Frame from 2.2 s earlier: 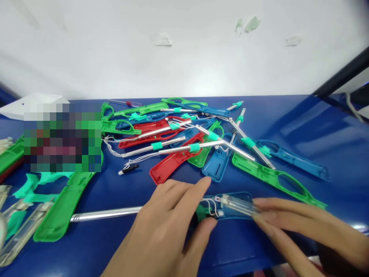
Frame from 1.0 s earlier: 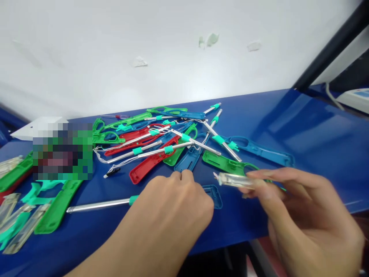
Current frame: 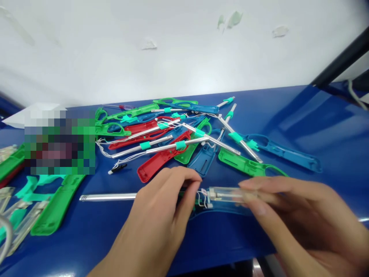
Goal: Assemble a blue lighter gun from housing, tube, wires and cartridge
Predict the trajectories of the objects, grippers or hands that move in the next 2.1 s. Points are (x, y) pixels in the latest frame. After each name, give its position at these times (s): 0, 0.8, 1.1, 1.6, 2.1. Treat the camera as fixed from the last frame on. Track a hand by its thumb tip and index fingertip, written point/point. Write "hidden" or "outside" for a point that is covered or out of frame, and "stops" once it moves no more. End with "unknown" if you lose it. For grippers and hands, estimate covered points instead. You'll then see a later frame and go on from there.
blue housing half with trigger: (222, 208) (215, 208) (212, 209) (213, 210) (213, 212)
left hand: (189, 183)/(199, 183) (186, 190)/(197, 199) (185, 190)/(193, 201) (183, 194)/(191, 200) (184, 200)/(185, 212)
right hand: (248, 199)/(257, 188) (243, 188)/(258, 185) (238, 188)/(254, 186) (239, 192)/(264, 191) (245, 197)/(271, 195)

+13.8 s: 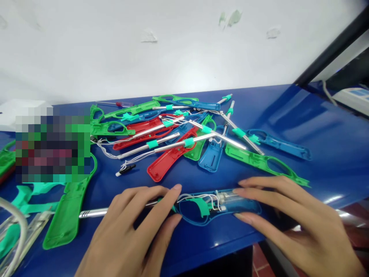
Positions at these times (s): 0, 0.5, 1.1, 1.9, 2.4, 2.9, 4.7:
blue housing half with trigger: (216, 206) (216, 206) (216, 206) (217, 206) (216, 205) (218, 205) (209, 218)
metal tube with wires: (104, 212) (107, 212) (109, 211) (100, 213) (110, 206) (108, 210) (121, 207)
left hand: (164, 212)/(177, 190) (171, 213)/(186, 200) (172, 212)/(183, 202) (163, 209)/(175, 189) (166, 212)/(187, 198) (164, 215)/(182, 211) (152, 213)/(168, 197)
right hand: (242, 210)/(238, 195) (240, 209)/(236, 195) (242, 210)/(237, 196) (242, 211)/(237, 195) (241, 210)/(237, 196) (240, 208)/(237, 196) (224, 170)/(211, 160)

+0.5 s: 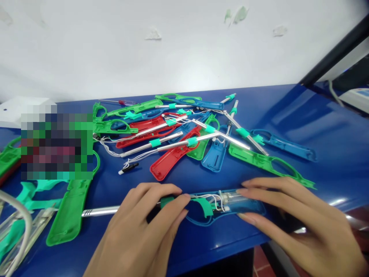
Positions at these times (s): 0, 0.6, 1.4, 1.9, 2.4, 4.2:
clear fuel cartridge: (236, 199) (236, 198) (237, 199) (236, 197) (236, 198) (240, 205)
blue housing half with trigger: (220, 206) (221, 206) (221, 206) (221, 205) (222, 205) (215, 218)
metal tube with wires: (111, 210) (113, 209) (104, 211) (113, 203) (111, 208) (124, 205)
left hand: (174, 212)/(189, 199) (175, 211)/(186, 201) (166, 208)/(178, 188) (169, 211)/(190, 197) (168, 214)/(185, 210) (155, 212)/(172, 196)
right hand: (244, 210)/(240, 196) (246, 211)/(241, 196) (246, 211)/(241, 195) (245, 211)/(241, 196) (243, 209)/(241, 196) (229, 169)/(215, 159)

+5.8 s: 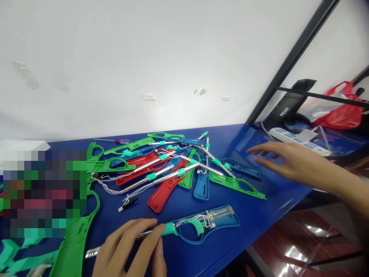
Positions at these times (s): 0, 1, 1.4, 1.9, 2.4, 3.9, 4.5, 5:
blue housing half with trigger: (206, 223) (206, 223) (206, 223) (210, 232) (206, 236) (200, 235) stops
blue housing cover half: (243, 168) (228, 213) (208, 207) (213, 220) (210, 224) (228, 219) (211, 204) (197, 214)
metal tube with wires: hidden (122, 244) (122, 244) (116, 242) (108, 245) (120, 242) (120, 241) (115, 243)
right hand: (253, 159)/(247, 156) (248, 225)/(237, 215) (226, 199)/(214, 193) (230, 225)/(219, 202) (227, 226)/(214, 209) (248, 219)/(232, 200) (226, 217)/(214, 203) (211, 220)/(203, 207)

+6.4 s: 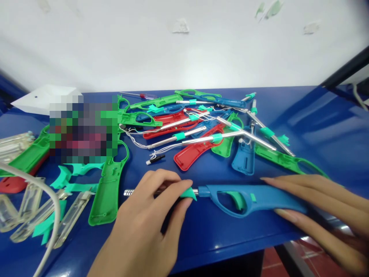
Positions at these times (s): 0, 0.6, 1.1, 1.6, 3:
metal tube with wires: (157, 192) (139, 195) (139, 199) stops
left hand: (179, 192)/(192, 186) (198, 196)/(210, 188) (197, 197)/(210, 192) (199, 200)/(212, 194) (200, 194)/(211, 195)

